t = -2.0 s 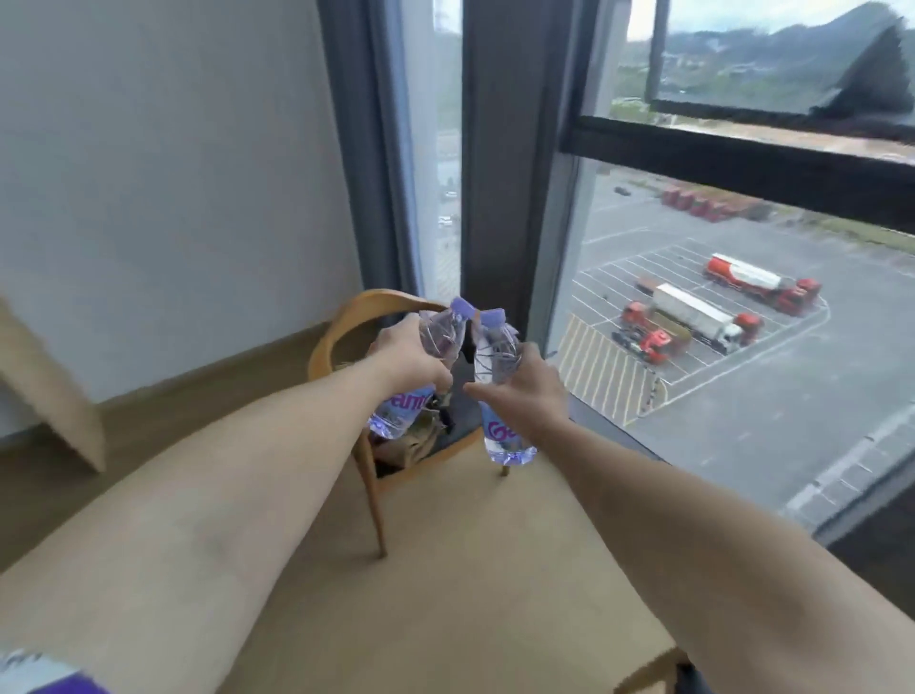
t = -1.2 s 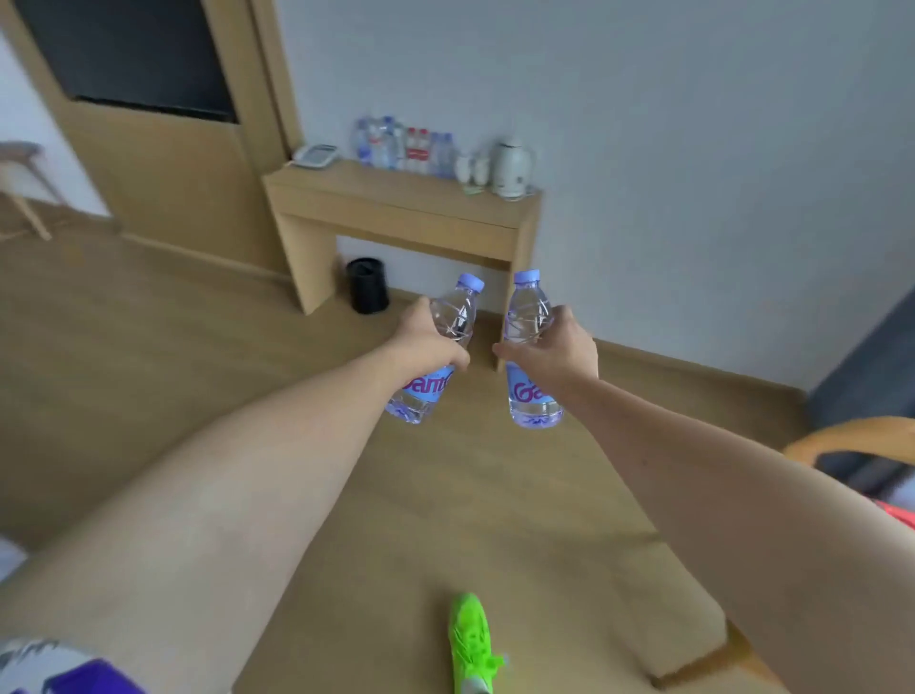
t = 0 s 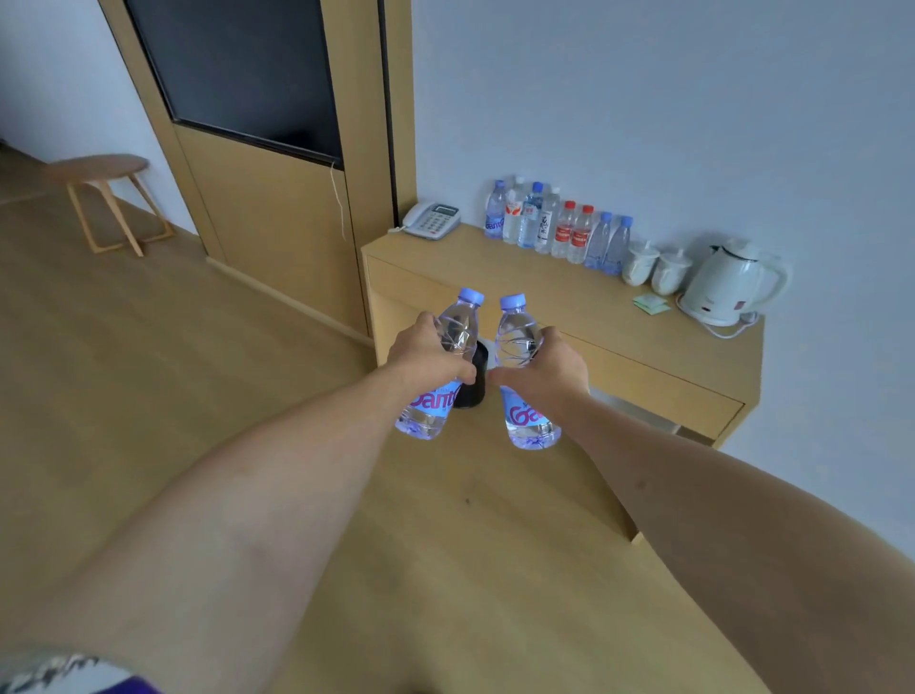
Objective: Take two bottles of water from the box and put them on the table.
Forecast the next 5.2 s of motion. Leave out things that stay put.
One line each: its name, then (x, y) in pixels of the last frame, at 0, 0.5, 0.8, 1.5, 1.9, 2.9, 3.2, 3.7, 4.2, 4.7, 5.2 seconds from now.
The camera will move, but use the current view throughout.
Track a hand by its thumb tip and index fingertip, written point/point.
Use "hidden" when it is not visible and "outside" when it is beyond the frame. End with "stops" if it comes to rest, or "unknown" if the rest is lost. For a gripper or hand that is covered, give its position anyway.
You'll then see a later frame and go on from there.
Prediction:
Ganten water bottle with purple cap: (440, 366) (413, 277) (414, 225) (437, 200) (452, 192) (477, 195) stops
Ganten water bottle with purple cap: (525, 373) (466, 274) (459, 229) (471, 205) (477, 208) (480, 209) (478, 210) (467, 200) stops
left hand: (476, 377)/(443, 340) (436, 285)/(417, 264) (436, 234)/(418, 217) (458, 202)/(445, 192) (469, 191)/(462, 192) (484, 201)/(482, 196) (484, 199)/(477, 192) (469, 190)/(470, 189) (462, 184)/(460, 186) (484, 173)/(486, 170) (566, 211)/(577, 203)
right hand: (486, 373)/(526, 353) (442, 274)/(471, 264) (438, 230)/(463, 222) (458, 202)/(483, 196) (464, 208)/(490, 203) (467, 211)/(489, 207) (467, 212)/(488, 206) (459, 199)/(477, 196) (458, 200)/(476, 196) (480, 193)/(502, 185) (560, 225)/(594, 217)

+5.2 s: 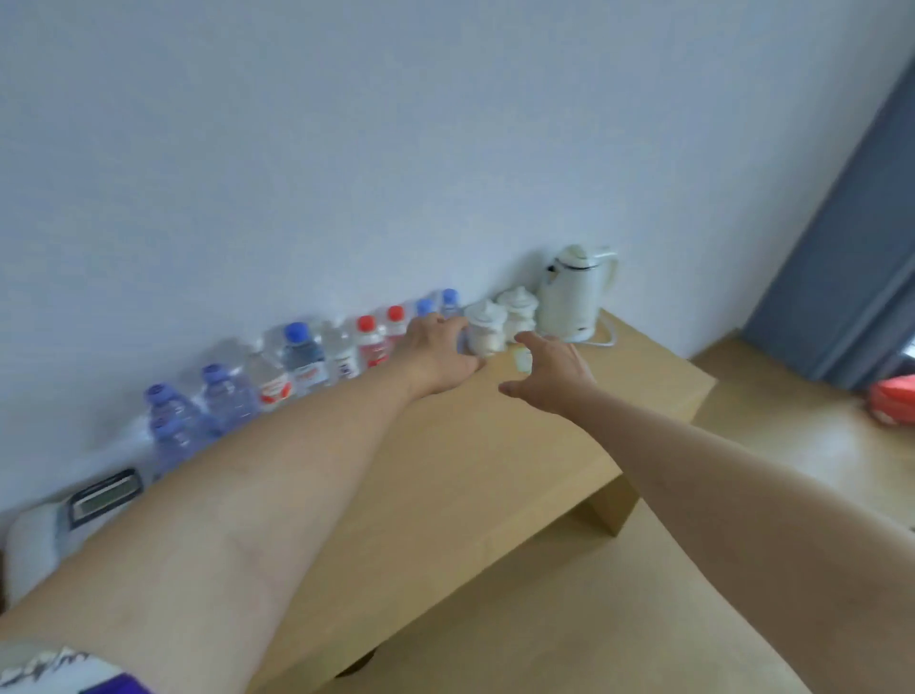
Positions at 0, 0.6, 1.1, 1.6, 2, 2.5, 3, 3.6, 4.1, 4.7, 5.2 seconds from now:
left hand: (484, 360)/(462, 331) outside outside outside unknown
right hand: (499, 387)/(518, 337) outside outside unknown

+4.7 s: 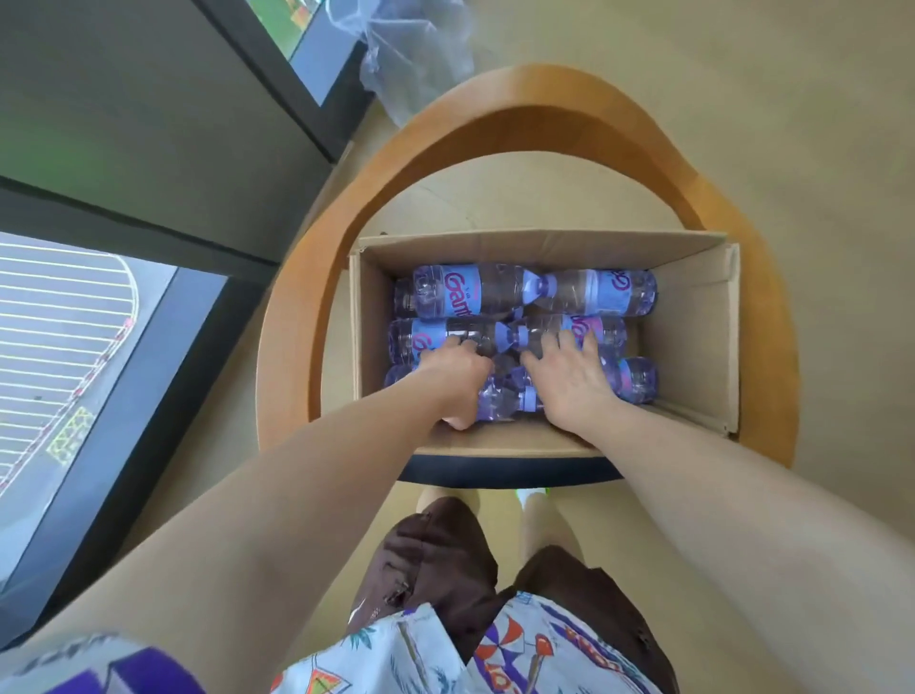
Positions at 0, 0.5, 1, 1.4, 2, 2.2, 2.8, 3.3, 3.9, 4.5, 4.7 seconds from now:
water bottle with colorful label: (460, 399) (476, 398) (360, 615) outside outside outside outside outside outside outside outside
water bottle with colorful label: (589, 382) (574, 363) (507, 426) outside outside outside outside outside outside outside outside
left hand: (457, 412)/(475, 373) (454, 442)/(484, 370) (416, 589)/(392, 545) outside outside outside outside outside outside outside outside
right hand: (555, 389)/(533, 355) (560, 402)/(579, 346) (456, 467)/(470, 375) outside outside outside outside outside outside outside outside

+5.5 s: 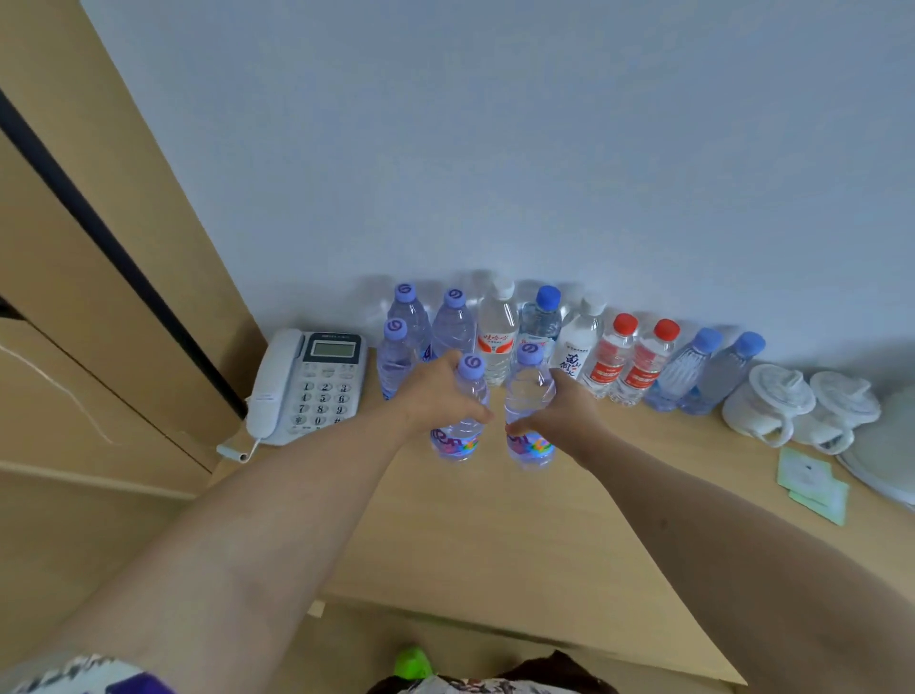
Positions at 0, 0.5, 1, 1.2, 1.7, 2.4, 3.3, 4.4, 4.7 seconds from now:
water bottle with colorful label: (462, 409) (458, 398) (451, 378) (450, 376) (448, 373) (445, 372) (438, 375) hidden hidden
water bottle with colorful label: (530, 405) (513, 393) (501, 390) (496, 383) (495, 381) (492, 375) (487, 376) hidden hidden
left hand: (494, 419)/(472, 378) (472, 395)/(475, 367) (459, 359)/(450, 343) (452, 350)/(452, 341) (442, 336)/(448, 337) (446, 345)/(441, 340) (480, 332)/(449, 320) outside unknown
right hand: (507, 432)/(533, 386) (495, 412)/(506, 365) (495, 393)/(496, 361) (479, 364)/(492, 340) (485, 354)/(503, 336) (492, 353)/(510, 344) (481, 353)/(506, 330) outside unknown

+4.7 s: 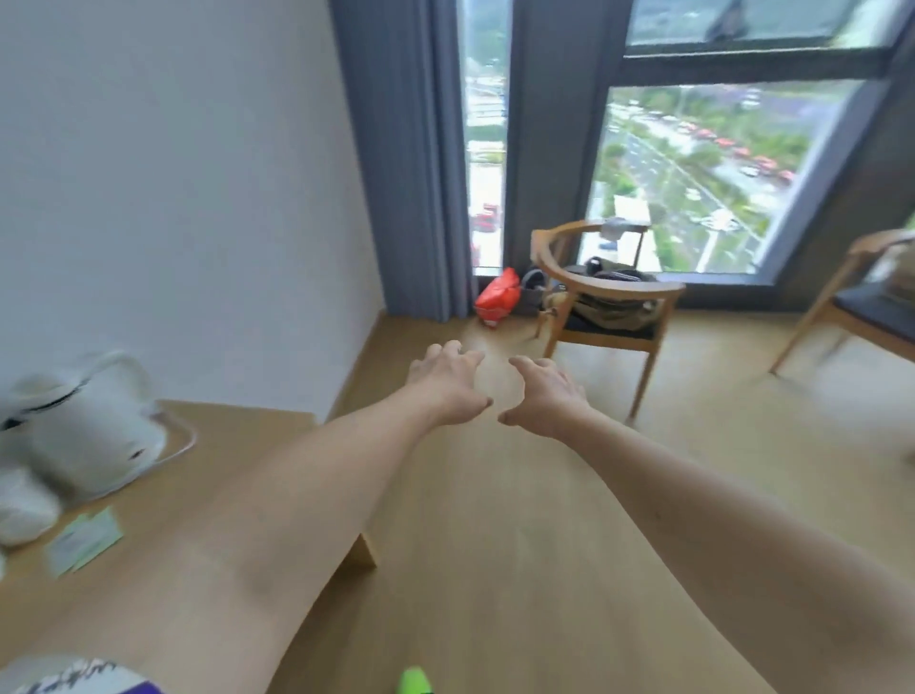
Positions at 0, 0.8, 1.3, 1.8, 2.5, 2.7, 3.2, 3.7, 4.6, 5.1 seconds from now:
left hand: (494, 397)/(479, 354) (765, 309)/(773, 281) (864, 292)/(873, 273) outside outside outside outside outside outside outside
right hand: (496, 415)/(512, 357) (754, 322)/(790, 301) (868, 294)/(905, 279) outside outside outside outside outside outside outside

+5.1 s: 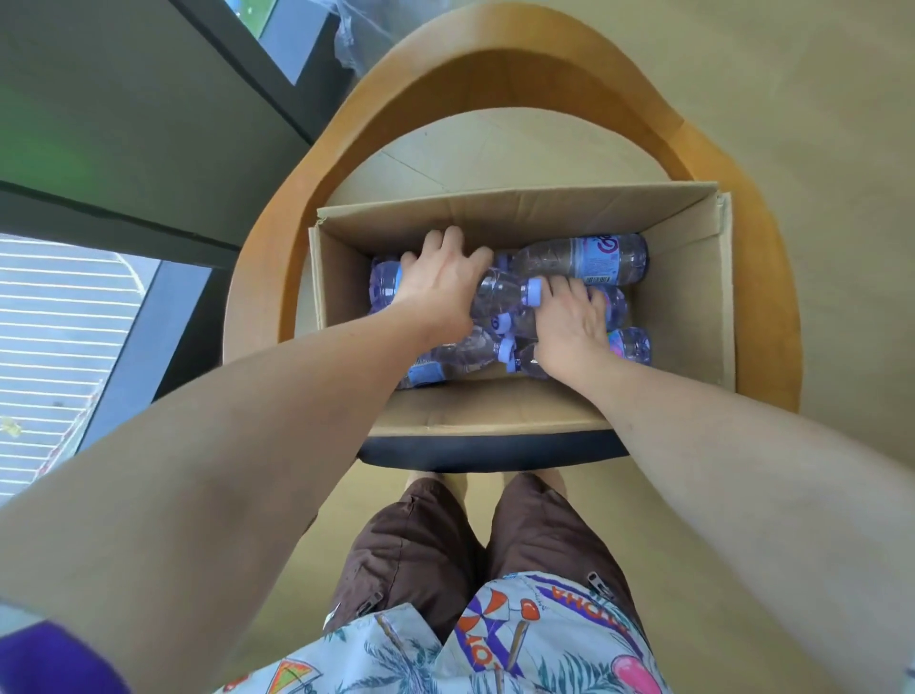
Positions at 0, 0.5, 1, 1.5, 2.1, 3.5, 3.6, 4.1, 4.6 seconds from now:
Ganten water bottle with purple cap: (460, 291) (468, 301) (277, 295) hidden outside outside outside outside outside
Ganten water bottle with purple cap: (572, 310) (605, 280) (550, 85) hidden outside outside outside outside outside
left hand: (452, 315)/(472, 266) (487, 341)/(482, 264) (397, 99)/(268, 136) unknown
right hand: (547, 341)/(538, 288) (580, 291)/(625, 242) outside unknown

